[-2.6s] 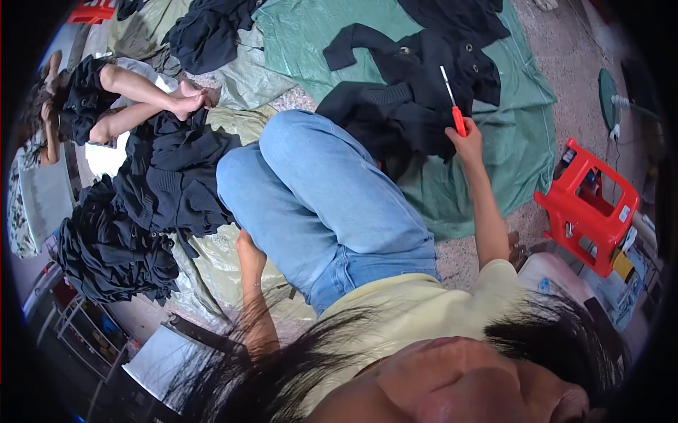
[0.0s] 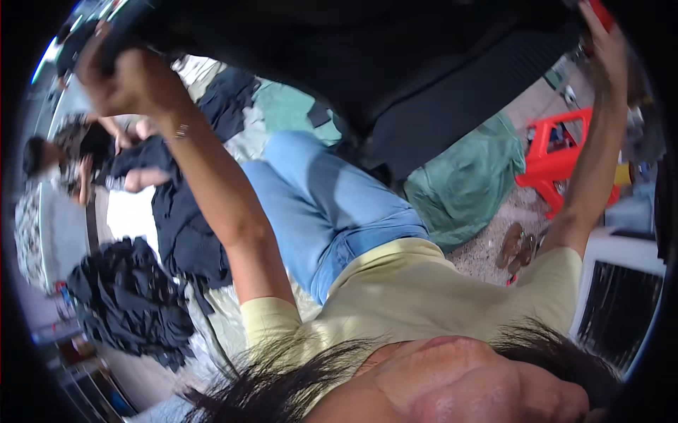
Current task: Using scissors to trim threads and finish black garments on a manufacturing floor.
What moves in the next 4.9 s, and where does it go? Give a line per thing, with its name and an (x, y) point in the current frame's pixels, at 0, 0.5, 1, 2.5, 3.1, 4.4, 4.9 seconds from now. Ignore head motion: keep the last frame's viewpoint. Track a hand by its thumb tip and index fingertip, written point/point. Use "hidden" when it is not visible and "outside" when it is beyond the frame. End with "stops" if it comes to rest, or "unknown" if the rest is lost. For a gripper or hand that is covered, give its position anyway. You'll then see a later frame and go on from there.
red air blow gun with metal nozzle: hidden (483, 78) (322, 142) (346, 131) (360, 44) (469, 111) (344, 184)
black buttoned cardigan: (387, 69) (357, 174) (335, 182) (367, 172) (354, 122) (289, 170) (307, 182)
left hand: (122, 40)/(109, 31) (385, 247)/(381, 231) (288, 155)/(283, 138) (331, 126)/(345, 124) (332, 42)/(323, 38) (260, 271)/(262, 262) (271, 220)/(258, 209)

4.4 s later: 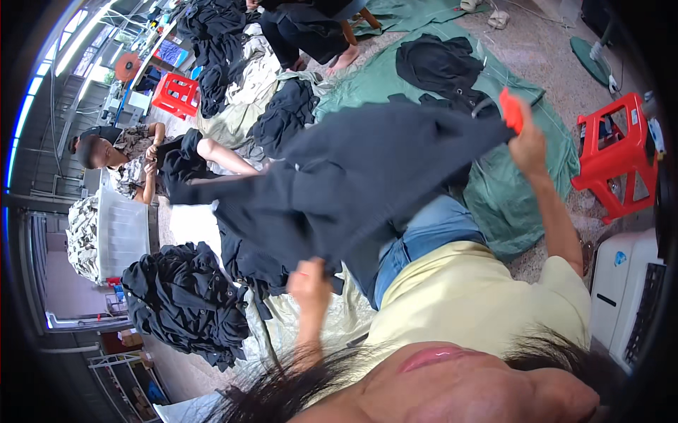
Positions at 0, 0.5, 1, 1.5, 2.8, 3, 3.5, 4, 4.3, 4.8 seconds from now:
red air blow gun with metal nozzle: (512, 110) (400, 190) (384, 198) (387, 196) (549, 164) (556, 124) (530, 61) (526, 130) (437, 136) (387, 125)
black buttoned cardigan: (350, 180) (368, 193) stops
left hand: (318, 273)/(320, 263) (331, 224)/(319, 214) (375, 211)/(367, 194) (379, 209)/(370, 194) (371, 207)/(365, 195) (371, 207)/(365, 195) (371, 208)/(364, 195) (374, 206)/(368, 193) (375, 207)/(368, 195) (344, 242)/(328, 235)
right hand: (513, 128)/(514, 97) (407, 189)/(393, 162) (396, 196)/(379, 181) (395, 195)/(377, 182) (539, 163)/(544, 174) (546, 124)/(553, 133) (518, 61)/(533, 73) (516, 131)/(526, 141) (432, 144)/(440, 143) (383, 136)/(383, 122)

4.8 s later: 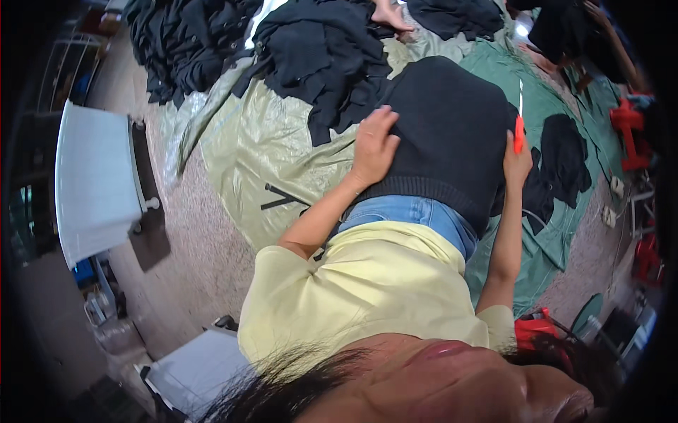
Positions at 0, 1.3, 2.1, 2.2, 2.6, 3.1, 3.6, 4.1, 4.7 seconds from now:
red air blow gun with metal nozzle: (519, 134) (504, 196) (429, 141) (435, 146) (430, 129) (420, 137) (433, 152) (432, 163) (421, 169)
black buttoned cardigan: (445, 132) (435, 147) (408, 127) (415, 128) (413, 123) (415, 121) (430, 131) (428, 132) (415, 129)
left hand: (396, 137)/(394, 116) (361, 103)/(366, 104) (304, 66)/(306, 61) (335, 52)/(334, 46) (332, 55)/(338, 46) (317, 56)/(324, 53) (355, 108)/(359, 115) (348, 122)/(360, 124) (319, 110)/(335, 106)
right hand: (509, 134)/(519, 128) (494, 205)/(517, 193) (422, 149)/(431, 132) (429, 154)/(438, 140) (421, 136)/(433, 124) (408, 148)/(429, 149) (422, 158)/(436, 160) (419, 169)/(434, 171) (413, 173)/(436, 177)

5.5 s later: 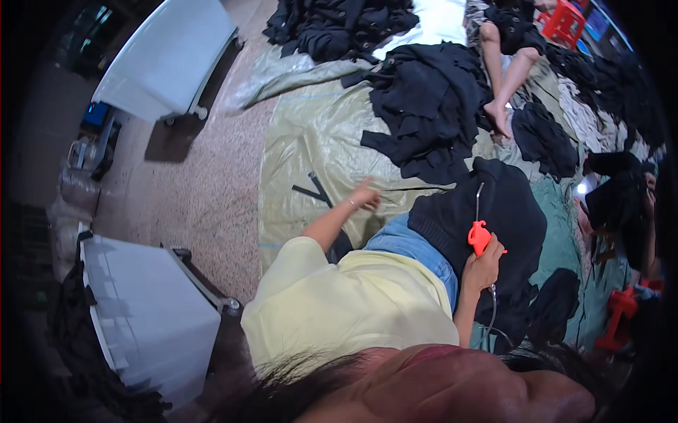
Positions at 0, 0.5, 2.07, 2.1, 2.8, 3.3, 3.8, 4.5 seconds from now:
red air blow gun with metal nozzle: (480, 237) (494, 250) (515, 295) (515, 293) (516, 312) (453, 279) (465, 264) (517, 419)
black buttoned cardigan: (482, 227) (482, 227) (474, 166) (473, 167) (498, 221) (489, 229) (496, 226) (501, 236)
left hand: (377, 193)/(373, 178) (361, 159)/(358, 148) (422, 37)/(421, 20) (429, 47)/(424, 29) (427, 193)/(437, 191) (412, 208)/(415, 204) (414, 205)/(420, 201) (425, 203)/(431, 196)
right hand: (480, 252)/(495, 235) (494, 259)/(513, 244) (509, 302)/(529, 294) (508, 299)/(529, 291) (511, 304)/(528, 301) (444, 285)/(457, 286) (455, 267)/(466, 271) (521, 411)/(510, 417)

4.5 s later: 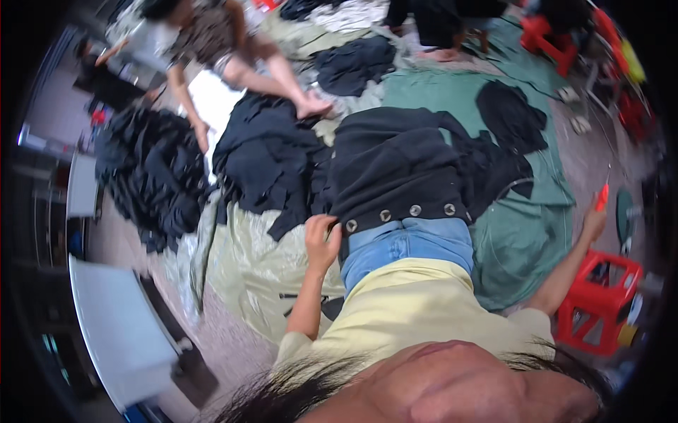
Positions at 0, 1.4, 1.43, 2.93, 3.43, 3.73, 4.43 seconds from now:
red air blow gun with metal nozzle: (602, 197) (458, 213) (456, 214) (406, 213) (413, 228) (422, 221) (457, 224)
black buttoned cardigan: (400, 169) (387, 167) (386, 166) (382, 166) (393, 163) (395, 165) (392, 177)
left hand: (338, 229)/(334, 221) (328, 219)/(331, 215) (332, 218)/(333, 213) (314, 204)/(304, 193) (330, 201)/(329, 195) (342, 204)/(338, 194) (386, 225)/(394, 215)
right hand: (594, 191)/(596, 203) (448, 221)/(454, 214) (446, 221)/(453, 213) (396, 224)/(410, 217) (407, 238)/(423, 231) (414, 231)/(430, 227) (446, 234)/(456, 229)

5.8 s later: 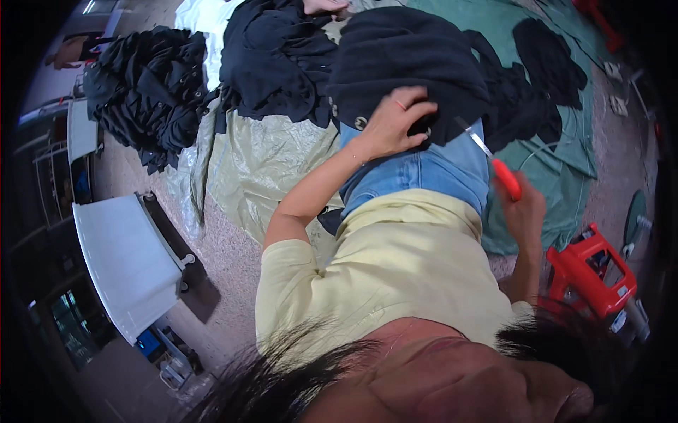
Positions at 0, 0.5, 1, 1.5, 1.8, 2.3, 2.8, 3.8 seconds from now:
red air blow gun with metal nozzle: (505, 179) (527, 133) (502, 112) (475, 132) (521, 143) (514, 114) (580, 61) hidden
black buttoned cardigan: (408, 74) (368, 57) (269, 51) stops
black buttoned cardigan: (519, 104) (519, 104) (519, 104) (515, 94) (510, 97) (506, 98) (519, 87) (412, 12)
left hand: (415, 129)/(423, 103) (285, 26)/(280, 12) (303, 70)/(298, 53) (371, 110)/(332, 75) (375, 109)/(336, 75) (375, 106)/(334, 77) (426, 100)/(424, 75) outside
right hand: (492, 185)/(505, 183) (522, 135)/(531, 130) (498, 117)/(510, 118) (473, 144)/(480, 141) (502, 140)/(517, 148) (506, 119)/(516, 125) (564, 67)/(565, 53) unknown

